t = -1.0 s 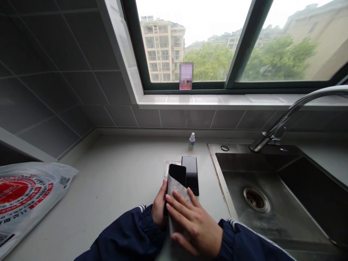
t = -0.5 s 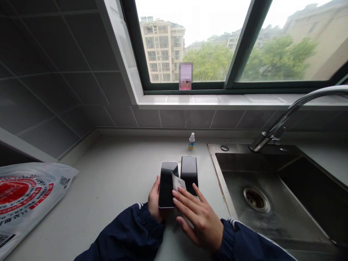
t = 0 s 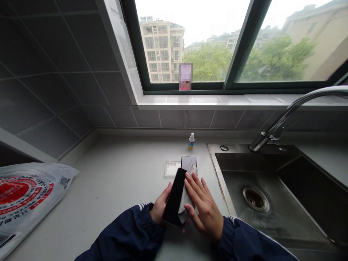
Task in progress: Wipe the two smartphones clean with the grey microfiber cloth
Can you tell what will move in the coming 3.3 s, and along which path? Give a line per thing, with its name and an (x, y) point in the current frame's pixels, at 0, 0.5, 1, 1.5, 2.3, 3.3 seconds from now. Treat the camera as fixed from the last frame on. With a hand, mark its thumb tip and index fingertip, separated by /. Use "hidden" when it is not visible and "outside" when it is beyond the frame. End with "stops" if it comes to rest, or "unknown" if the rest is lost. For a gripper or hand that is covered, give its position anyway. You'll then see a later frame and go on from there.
pink smartphone: (176, 196) (176, 200) (177, 192) (181, 196) (177, 194) (172, 190)
grey microfiber cloth: (187, 192) (185, 197) (173, 209) (178, 202) (177, 206) (182, 199)
left hand: (174, 183)/(195, 193) (175, 184)/(190, 183) (167, 185)/(187, 190) (175, 188)/(189, 189) (174, 182)/(190, 191) (167, 177)/(183, 178)
right hand: (188, 203)/(185, 181) (183, 212)/(182, 185) outside/(163, 217) (176, 229)/(170, 201) (174, 239)/(169, 204) (184, 215)/(177, 195)

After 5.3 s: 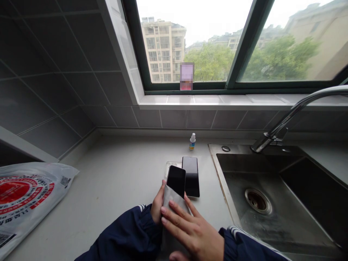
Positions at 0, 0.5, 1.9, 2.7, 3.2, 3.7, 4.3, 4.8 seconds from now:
pink smartphone: (175, 191) (169, 187) (171, 191) (172, 192) (175, 195) (175, 197) (179, 203) (176, 193)
grey microfiber cloth: (173, 212) (175, 205) (177, 201) (178, 199) (176, 206) (179, 204) (184, 198) (175, 208)
left hand: (167, 180)/(185, 192) (160, 176)/(182, 188) (165, 181)/(178, 182) (165, 181)/(181, 183) (169, 184)/(184, 189) (171, 183)/(186, 179) (180, 189)/(191, 183) (170, 181)/(186, 193)
right hand: (171, 257)/(162, 220) (180, 228)/(167, 211) (181, 218)/(173, 204) (181, 218)/(172, 206) (179, 225)/(171, 208) (184, 209)/(182, 186) (187, 208)/(189, 181) (178, 229)/(170, 206)

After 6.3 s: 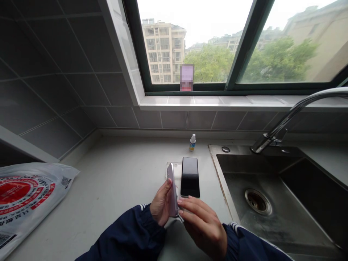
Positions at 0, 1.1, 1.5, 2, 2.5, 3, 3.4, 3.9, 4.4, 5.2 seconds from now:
pink smartphone: (172, 190) (171, 183) (170, 181) (177, 193) (178, 200) (179, 201) (180, 205) (180, 205) (179, 201) (179, 198)
grey microfiber cloth: (177, 218) (191, 192) (191, 191) (206, 178) (183, 185) (185, 183) (188, 181) (188, 180) (180, 186) (178, 192)
left hand: (171, 179)/(177, 181) (158, 174)/(172, 168) (156, 172)/(170, 167) (166, 175)/(186, 178) (171, 181)/(185, 179) (177, 189)/(186, 181) (179, 189)/(187, 179) (177, 189)/(187, 180) (174, 185)/(189, 187) (168, 182)/(184, 182)
right hand: (186, 218)/(179, 215) (202, 188)/(192, 182) (194, 194)/(188, 186) (208, 179)/(201, 173) (181, 219)/(180, 189) (180, 218)/(181, 187) (185, 208)/(186, 182) (185, 209)/(184, 184) (178, 228)/(174, 196) (175, 234)/(171, 200)

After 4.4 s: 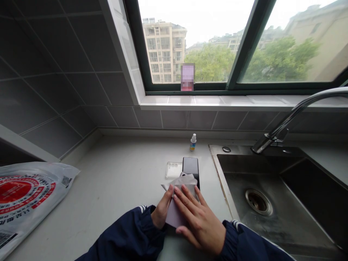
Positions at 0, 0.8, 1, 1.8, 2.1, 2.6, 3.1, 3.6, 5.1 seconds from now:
pink smartphone: (180, 202) (179, 198) (177, 192) (182, 205) (182, 206) (178, 192) (172, 187) (173, 187) (176, 191)
grey microfiber cloth: (181, 186) (178, 192) (176, 200) (191, 184) (191, 184) (176, 199) (175, 196) (175, 196) (177, 198)
left hand: (174, 185)/(190, 187) (169, 182)/(185, 182) (160, 178)/(179, 176) (168, 188)/(190, 181) (168, 189)/(190, 182) (157, 179)/(178, 175) (153, 175)/(177, 173) (155, 175)/(177, 173) (160, 178)/(178, 174)
right hand: (178, 228)/(175, 196) (176, 234)/(172, 200) (171, 252)/(165, 213) (184, 214)/(183, 188) (182, 216)/(182, 188) (173, 256)/(165, 216) (181, 225)/(171, 212) (191, 217)/(174, 209) (183, 216)/(174, 203)

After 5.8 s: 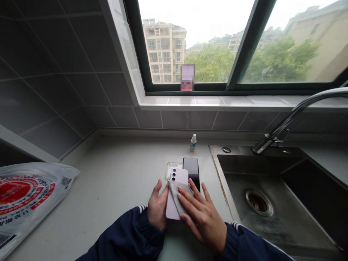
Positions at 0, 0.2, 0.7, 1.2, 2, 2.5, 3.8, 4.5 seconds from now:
pink smartphone: (177, 194) (179, 197) (177, 199) (181, 206) (183, 213) (181, 200) (181, 208) (181, 209)
grey microfiber cloth: (181, 198) (185, 197) (186, 191) (189, 194) (189, 192) (180, 202) (189, 190) (190, 190)
left hand: (164, 178)/(182, 174) (168, 182)/(183, 175) (167, 181)/(182, 175) (173, 187)/(187, 180) (177, 192)/(191, 184) (171, 183)/(188, 185) (173, 186)/(191, 181) (173, 185)/(190, 181)
right hand: (185, 214)/(178, 194) (186, 210)/(182, 188) (185, 217)/(178, 195) (188, 206)/(188, 182) (190, 205)/(186, 184) (178, 234)/(170, 206) (186, 211)/(182, 187) (185, 210)/(183, 186)

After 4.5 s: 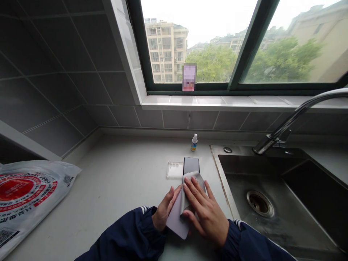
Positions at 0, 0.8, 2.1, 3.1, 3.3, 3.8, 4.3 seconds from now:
pink smartphone: (182, 208) (183, 201) (182, 209) (183, 200) (183, 202) (181, 208) (175, 192)
grey microfiber cloth: (191, 190) (182, 203) (189, 195) (180, 204) (182, 203) (188, 192) (178, 200)
left hand: (174, 184)/(191, 180) (173, 183)/(191, 185) (173, 185)/(192, 183) (169, 182)/(187, 178) (169, 183)/(191, 182) (172, 187)/(187, 179) (161, 174)/(181, 173)
right hand: (186, 209)/(184, 186) (177, 239)/(172, 204) (184, 217)/(180, 191) (181, 233)/(170, 208) (182, 228)/(172, 205) (191, 206)/(188, 185) (178, 235)/(171, 209)

